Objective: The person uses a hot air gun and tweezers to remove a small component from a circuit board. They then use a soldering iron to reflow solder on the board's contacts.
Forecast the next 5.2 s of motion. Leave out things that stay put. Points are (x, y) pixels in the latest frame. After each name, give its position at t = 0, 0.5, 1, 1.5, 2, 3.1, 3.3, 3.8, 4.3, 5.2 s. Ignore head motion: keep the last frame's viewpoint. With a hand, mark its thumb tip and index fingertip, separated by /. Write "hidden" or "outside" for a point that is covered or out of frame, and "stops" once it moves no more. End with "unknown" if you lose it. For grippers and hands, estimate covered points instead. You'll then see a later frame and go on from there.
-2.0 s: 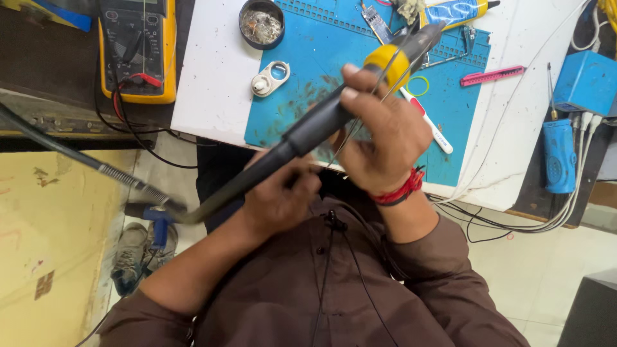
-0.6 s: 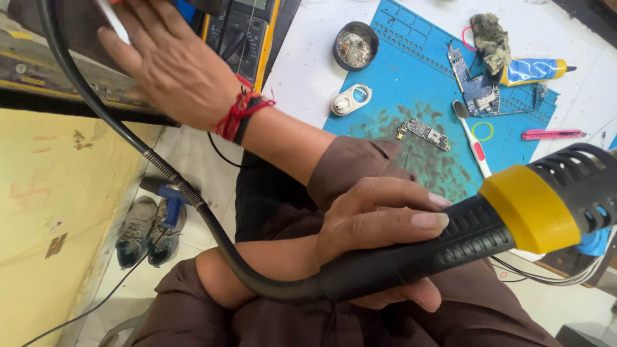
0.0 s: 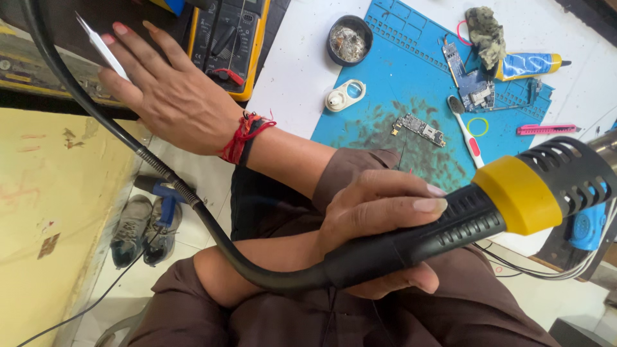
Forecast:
black and yellow hot air gun: (468, 214) (462, 215) (470, 217) (411, 192) (433, 99) (444, 68) (441, 73) (437, 80) stops
metal tweezers: (104, 50) (85, 6) (102, 12) (223, 105) (479, 203) (449, 181) stops
left hand: (438, 288)/(430, 216) (436, 291)/(421, 207) (438, 289)/(428, 213) (351, 283)/(354, 173) (422, 134)/(386, 39) (480, 39)/(451, 68) (479, 44)/(451, 73) (478, 48)/(466, 68) (477, 45)/(459, 71) (474, 44)/(458, 69)
right hand: (144, 103)/(108, 63) (122, 46)/(80, 2) (136, 62)/(99, 11) (230, 176)/(218, 147) (458, 190)/(468, 179) (435, 170)/(443, 161) stops

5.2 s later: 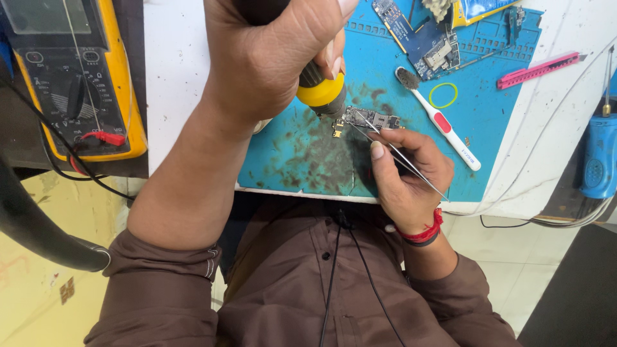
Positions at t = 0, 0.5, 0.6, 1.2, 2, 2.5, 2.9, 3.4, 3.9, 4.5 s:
left hand: (342, 1)/(335, 42) (344, 1)/(341, 40) (343, 2)/(341, 40) (346, 4)/(335, 47) (345, 2)/(334, 47) (346, 6)/(335, 50) (342, 4)/(327, 61) (341, 5)/(329, 57) (344, 12)/(332, 60) (341, 5)/(329, 53)

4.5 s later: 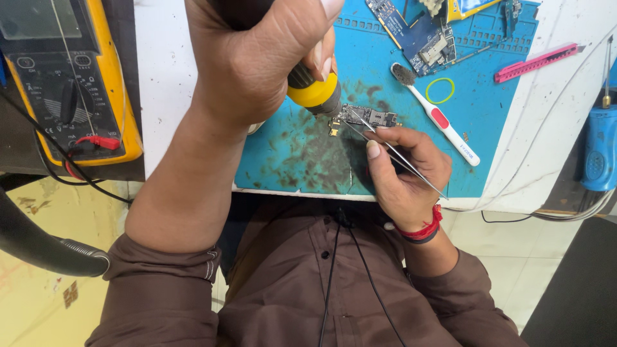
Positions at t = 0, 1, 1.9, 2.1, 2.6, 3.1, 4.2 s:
left hand: outside/(320, 50) (328, 1)/(318, 57) outside/(312, 58) outside/(312, 58) (334, 10)/(317, 66) (342, 10)/(327, 65) outside/(290, 32)
right hand: (375, 144)/(382, 131) (375, 144)/(381, 132) (375, 145)/(382, 132) (378, 144)/(387, 131) (377, 145)/(387, 135) (377, 143)/(386, 135) (386, 141)/(397, 133)

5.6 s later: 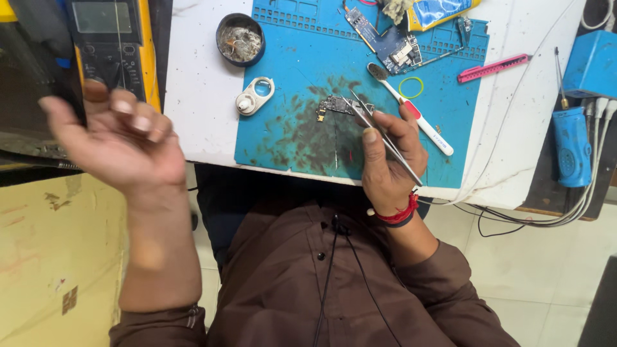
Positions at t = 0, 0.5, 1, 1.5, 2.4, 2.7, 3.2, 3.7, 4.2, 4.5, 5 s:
metal tweezers: (386, 140) (379, 122) (380, 151) (374, 138) (375, 140) (375, 142) (374, 143) (373, 144) (374, 143) (380, 140) (362, 124)
small narrow black circuit board: (345, 106) (342, 109) (336, 127) (336, 127) (336, 127) (336, 127) (336, 127) (336, 127) (336, 127) (336, 127) (333, 107)
left hand: (49, 110)/(103, 96) (314, 135)/(297, 130) (311, 118)/(297, 119) (328, 141)/(306, 127) (327, 137)/(309, 129) (328, 139)/(309, 132) stops
right hand: (369, 131)/(374, 118) (352, 126)/(366, 99) (361, 154)/(380, 124) (360, 135)/(368, 114) (356, 133)/(364, 119) (356, 134)/(362, 121) (356, 135)/(364, 122) (354, 135)/(362, 122) (355, 133)/(363, 122) (361, 128)/(369, 116) (346, 125)/(347, 100)

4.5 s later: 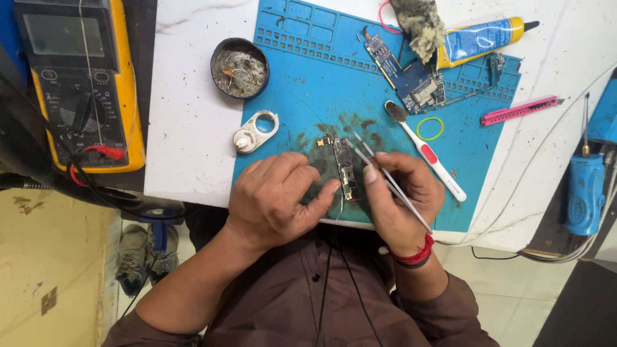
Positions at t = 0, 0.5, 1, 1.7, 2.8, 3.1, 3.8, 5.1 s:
black and yellow hot air gun: hidden outside outside hidden hidden hidden hidden (324, 174)
metal tweezers: (390, 185) (374, 173) (401, 208) (354, 217) (355, 218) (355, 214) (398, 196) (317, 199)
small narrow black circuit board: (344, 166) (343, 149) (362, 151) stops
round black flux tin: (239, 68) (239, 68) (278, 115) (300, 177) (300, 181) (300, 182) (257, 118) (257, 118)
small white magnifier loupe: (255, 131) (255, 131) (255, 131) (255, 131) (255, 131) (255, 131) (183, 80) (187, 96)
left hand: (333, 184)/(313, 177) (298, 160)/(272, 145) (294, 141)/(253, 92) (313, 192)/(282, 156) (315, 190)/(283, 159) (314, 188)/(282, 158) (283, 128)/(210, 71) (287, 257)/(256, 233)
right hand: (371, 169)/(380, 156) (355, 170)/(359, 148) (383, 201)/(399, 182) (334, 209)/(341, 201) (333, 207)/(340, 203) (337, 206)/(344, 202) (388, 194)/(399, 178) (307, 214)/(294, 216)

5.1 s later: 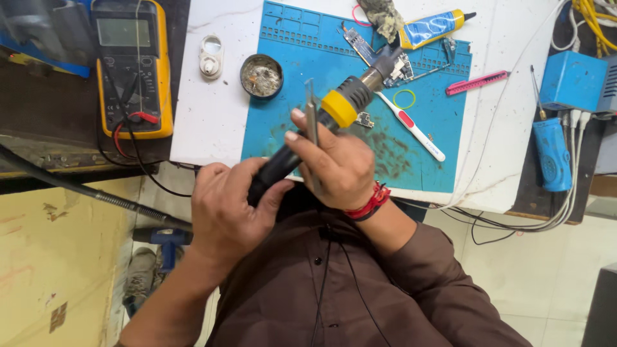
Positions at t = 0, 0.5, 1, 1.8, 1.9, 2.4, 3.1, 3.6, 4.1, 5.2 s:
black and yellow hot air gun: (318, 127) (295, 133) (184, 96) (191, 149) (194, 148) (257, 129) (305, 60) (313, 68) (318, 69) (321, 72)
metal tweezers: (311, 130) (310, 133) (363, 103) (355, 61) (348, 61) (416, 120) (390, 151) (387, 151) (387, 152) (396, 153)
small narrow black circuit board: (361, 119) (361, 119) (338, 107) (334, 68) (332, 66) (332, 122) stops
left hand: (289, 185)/(264, 165) (267, 196)/(237, 120) (133, 139)/(112, 114) (126, 147)/(146, 135) (142, 135)/(157, 134) (281, 110)/(263, 115) (310, 17)/(303, 52) (325, 27)/(317, 62) (331, 28)/(320, 66) (342, 40)/(338, 60)
right hand: (305, 151)/(294, 136) (300, 170)/(295, 156) (360, 113)/(350, 98) (327, 73)/(340, 54) (322, 73)/(335, 52) (408, 116)/(412, 97) (371, 149)/(374, 137) (368, 148)/(370, 138) (368, 149)/(371, 137) (379, 147)/(383, 141)

